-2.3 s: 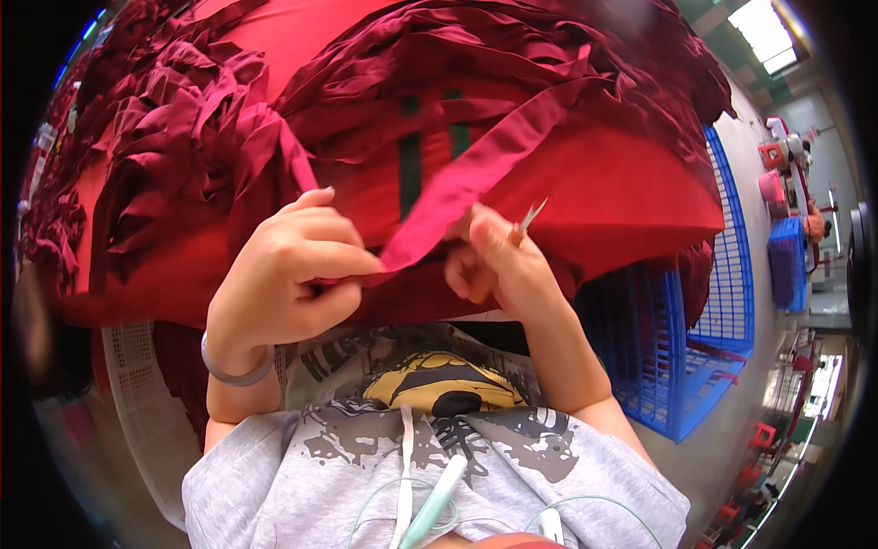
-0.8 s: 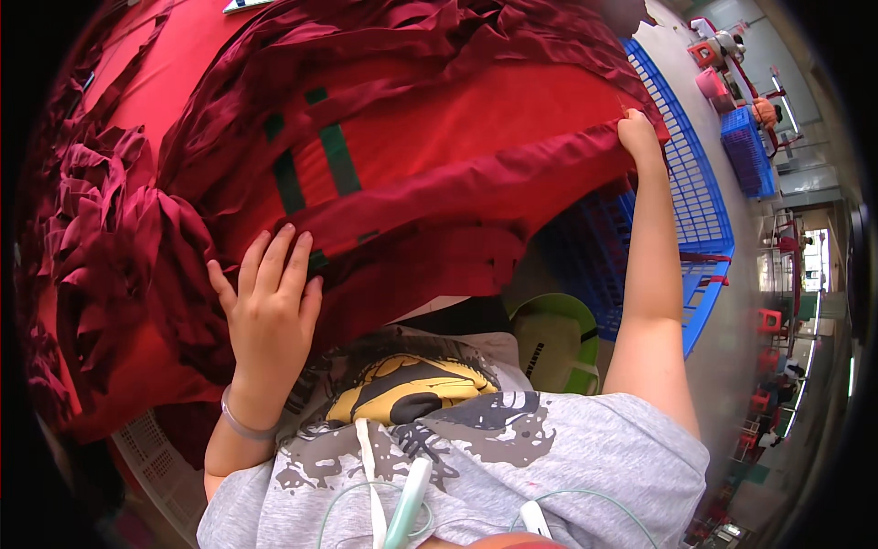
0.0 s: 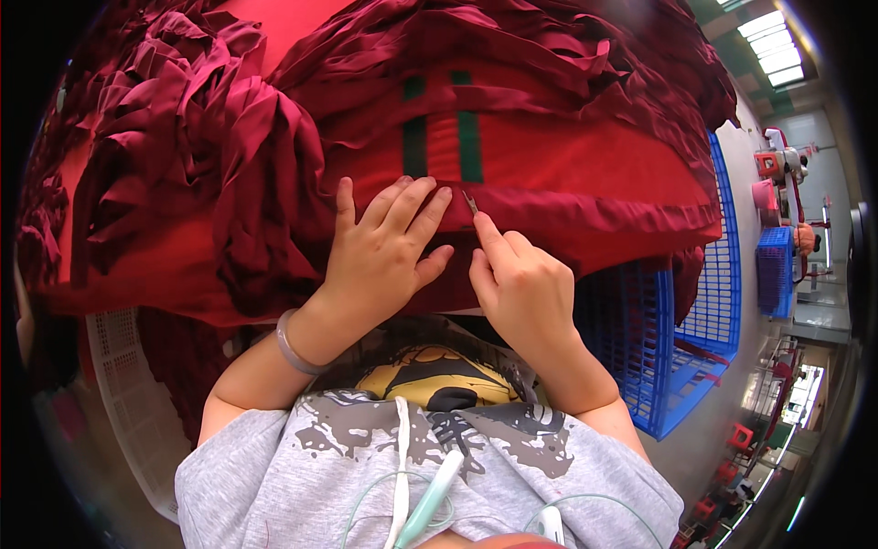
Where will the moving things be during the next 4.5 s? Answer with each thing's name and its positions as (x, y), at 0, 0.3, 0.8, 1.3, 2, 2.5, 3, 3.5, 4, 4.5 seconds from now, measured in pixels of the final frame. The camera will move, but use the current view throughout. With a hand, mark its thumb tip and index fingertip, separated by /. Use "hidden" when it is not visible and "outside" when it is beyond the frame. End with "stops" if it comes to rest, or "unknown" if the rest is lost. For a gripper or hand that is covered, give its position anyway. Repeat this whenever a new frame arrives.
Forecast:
orange-handled seam ripper: (476, 213) (522, 172) (495, 184) (501, 181) (508, 184) (476, 218) (451, 178) hidden hidden hidden
burgundy satin strip: (464, 209) (473, 205) (474, 207) (476, 206) (472, 203) (470, 205) (454, 204) (393, 244) (240, 226) hidden
burgundy satin strip: (464, 97) (464, 97) (464, 97) (464, 97) (464, 97) (464, 97) (464, 97) (464, 97) (465, 126) (479, 181)
left hand: (443, 248)/(441, 194) (443, 248)/(449, 197) (444, 252)/(456, 201) (444, 252)/(452, 198) (437, 253)/(441, 202) (438, 255)/(451, 211) (434, 256)/(451, 212) (188, 192)/(182, 208) (425, 143)/(419, 136) (318, 214)/(292, 222)
right hand: (479, 254)/(481, 214) (509, 206)/(523, 170) (492, 217)/(497, 181) (496, 214)/(503, 176) (497, 206)/(507, 172) (480, 241)/(477, 207) (466, 186)/(467, 175) (599, 194)/(626, 232) (563, 245)/(570, 290) (695, 152)/(678, 128)

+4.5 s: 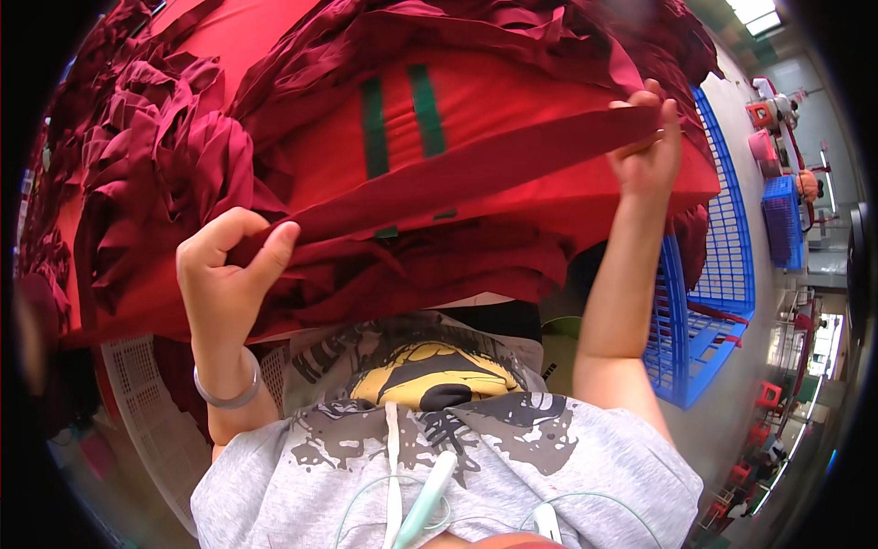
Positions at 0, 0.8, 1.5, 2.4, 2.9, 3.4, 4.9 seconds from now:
orange-handled seam ripper: hidden hidden (446, 202) (454, 219) (455, 225) (437, 217) (442, 207)
burgundy satin strip: (460, 172) (465, 200) (439, 196) stops
left hand: (288, 231)/(266, 242) (264, 210)/(272, 195) (419, 255)/(423, 199) (423, 259)/(428, 200) (423, 258)/(429, 200) (423, 257)/(407, 195) (417, 255)/(418, 205)
right hand: (672, 104)/(649, 82) (720, 179)/(720, 184) (466, 236)/(452, 192) (459, 234)/(454, 208) (456, 253)/(455, 209) (445, 249)/(440, 211) (449, 232)/(441, 199)

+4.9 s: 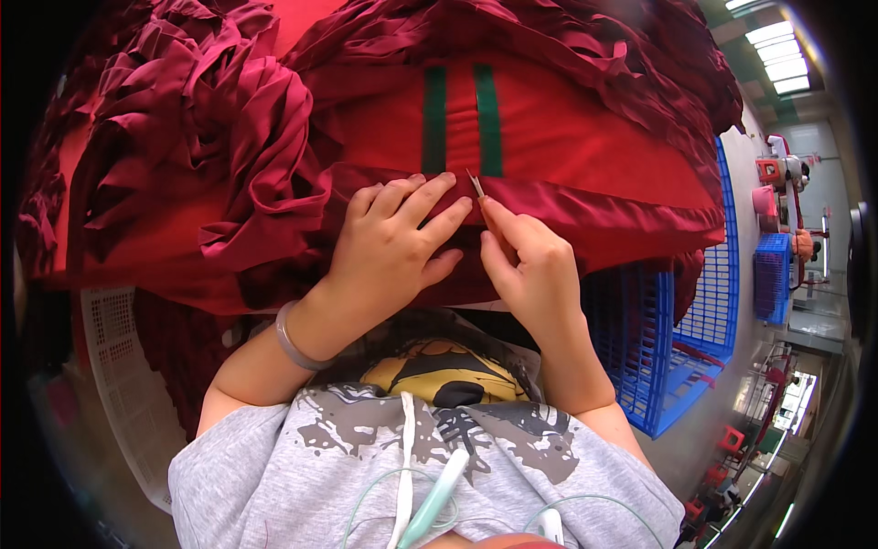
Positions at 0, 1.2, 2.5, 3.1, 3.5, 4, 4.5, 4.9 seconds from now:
orange-handled seam ripper: (487, 210) (562, 209) (571, 229) hidden hidden hidden hidden hidden
burgundy satin strip: (476, 199) (480, 230) hidden hidden hidden hidden hidden hidden
burgundy satin strip: hidden hidden (489, 97) (505, 157) (476, 191) (481, 193) (489, 190) (490, 187)
left hand: (449, 252)/(463, 203) (447, 250)/(438, 236) (416, 142)/(397, 120) (345, 199)/(307, 213) (269, 203)/(255, 201) (286, 183)/(282, 177) (412, 254)/(417, 203) (393, 244)/(402, 196)
right hand: (489, 236)/(487, 202) (518, 200)/(512, 200) (528, 207)/(515, 242) (730, 159)/(725, 133) (746, 200)/(742, 186) (724, 190)/(724, 199) (705, 189)/(703, 209) (723, 224)/(727, 227)

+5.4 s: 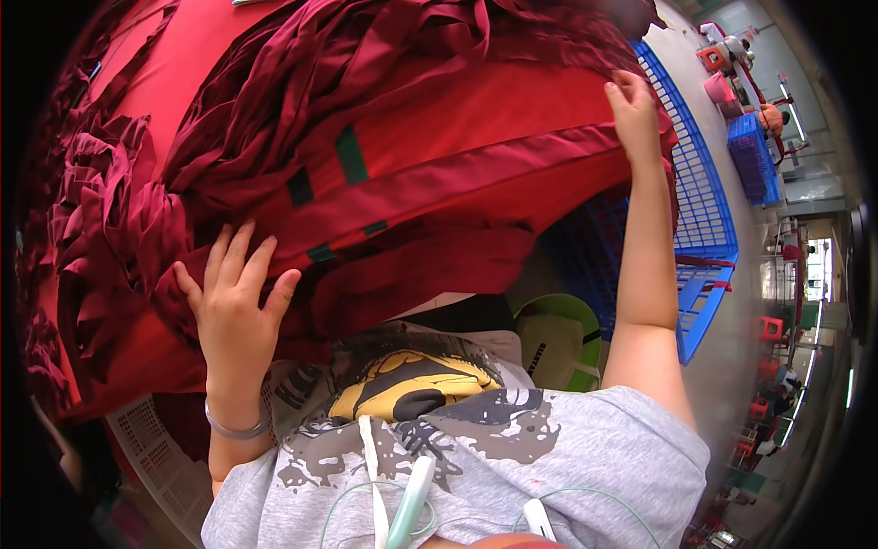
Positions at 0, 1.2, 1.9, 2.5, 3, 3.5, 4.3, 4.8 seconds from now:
orange-handled seam ripper: hidden (382, 182) (370, 192) (373, 209) (384, 225) (348, 179) (532, 168) (464, 192)
burgundy satin strip: (405, 188) (362, 200) (362, 207) (365, 208) (365, 208) (355, 206) hidden hidden
left hand: (287, 274)/(263, 242) (375, 270)/(346, 209) (365, 261)/(338, 214) (363, 263)/(345, 215) (361, 264)/(351, 217) (362, 267)/(351, 217) (314, 197)/(309, 169) (323, 262)/(315, 253)
right hand: (605, 82)/(615, 72) (390, 208)/(387, 179) (382, 217)/(372, 183) (387, 229)/(373, 196) (399, 248)/(386, 213) (368, 189)/(360, 175) (486, 159)/(521, 198) (431, 197)/(394, 217)

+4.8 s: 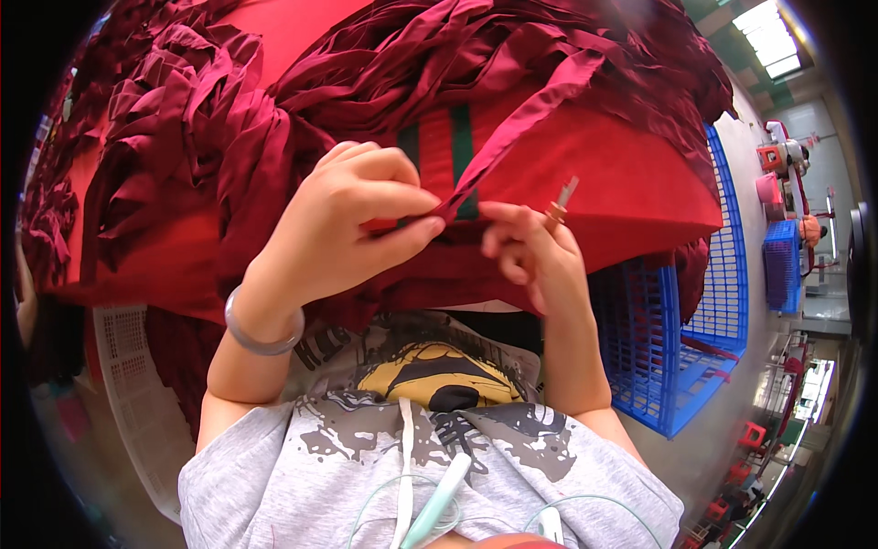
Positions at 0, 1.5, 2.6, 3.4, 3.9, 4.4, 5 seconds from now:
orange-handled seam ripper: (556, 213) hidden (460, 204) (464, 191) (481, 192) (462, 200) (475, 184)
burgundy satin strip: (497, 144) (477, 193) (470, 191) (467, 188) stops
left hand: (428, 226)/(424, 214) (394, 231)/(409, 198) (428, 241)/(443, 196) (429, 245)/(450, 196) (445, 252)/(440, 189) (440, 247)/(438, 189) (435, 246)/(442, 191)
right hand: (529, 207)/(485, 214) (712, 177)/(715, 172) (478, 247)/(471, 203) (469, 215)/(467, 188) (488, 220)/(486, 191) (471, 233)/(465, 202) (478, 213)/(480, 181)

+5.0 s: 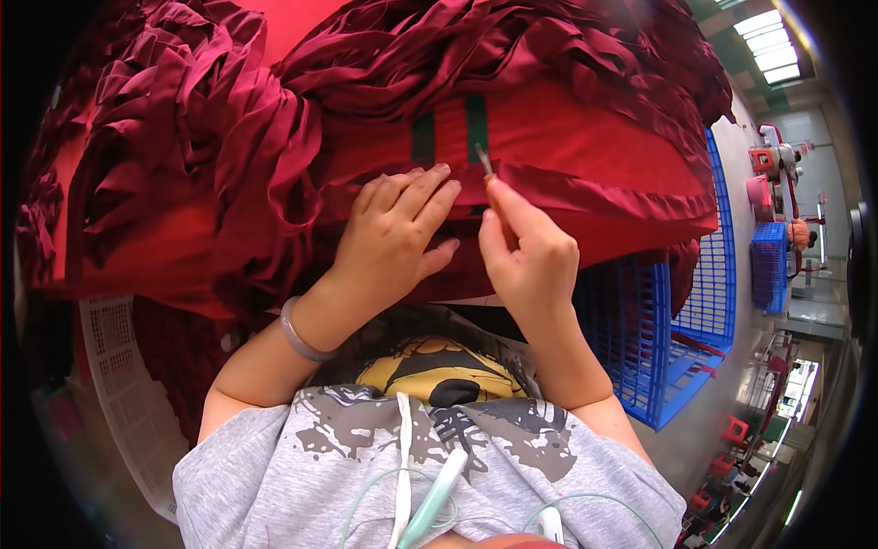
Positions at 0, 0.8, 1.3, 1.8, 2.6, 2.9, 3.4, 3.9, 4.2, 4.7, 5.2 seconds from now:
orange-handled seam ripper: (490, 180) (497, 176) (471, 160) (534, 189) (624, 242) (530, 165) (583, 140) hidden hidden hidden hidden
burgundy satin strip: (475, 184) (479, 186) (462, 186) (468, 224) hidden hidden hidden hidden hidden hidden hidden
burgundy satin strip: hidden hidden hidden hidden (461, 62) (459, 118) (460, 153) (487, 162) (510, 186) (503, 215) (494, 164)
left hand: (443, 240)/(454, 185) (444, 242)/(463, 192) (443, 239)/(459, 190) (395, 236)/(386, 232) (424, 98)/(391, 92) (401, 226)/(375, 214) (382, 261)/(369, 255) (334, 231)/(369, 203) (346, 221)/(387, 198) (301, 199)/(340, 178) (265, 187)/(308, 163)
right hand: (492, 210)/(495, 177) (499, 203)/(499, 172) (475, 171)/(487, 172) (577, 154)/(570, 160) (577, 214)/(584, 254) (498, 141)/(450, 164) (566, 107)/(532, 106) (689, 112)/(681, 109) (764, 175)/(760, 163) (739, 247)/(738, 243) (753, 200)/(748, 202)

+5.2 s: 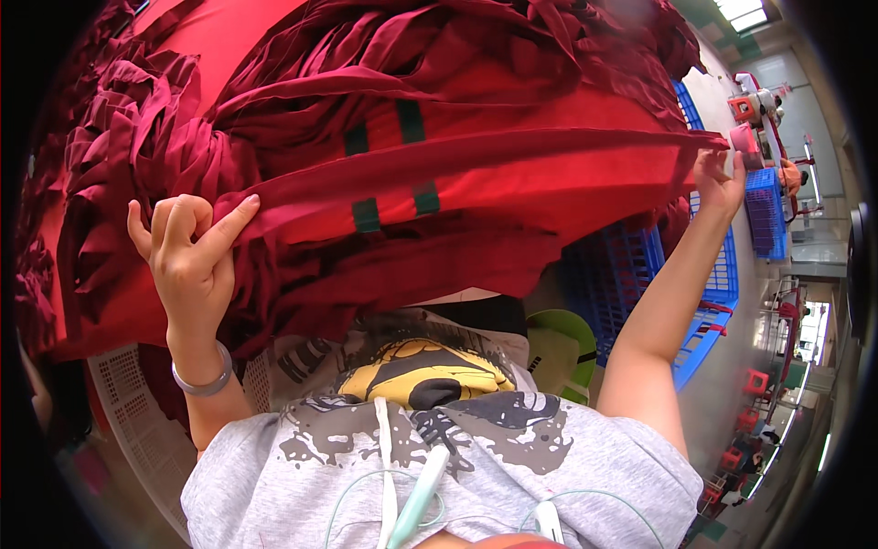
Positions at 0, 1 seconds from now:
burgundy satin strip: (439, 158) (466, 217)
left hand: (220, 226)/(251, 197) (347, 218)/(338, 220)
right hand: (733, 147)/(728, 150) (712, 162)/(714, 167)

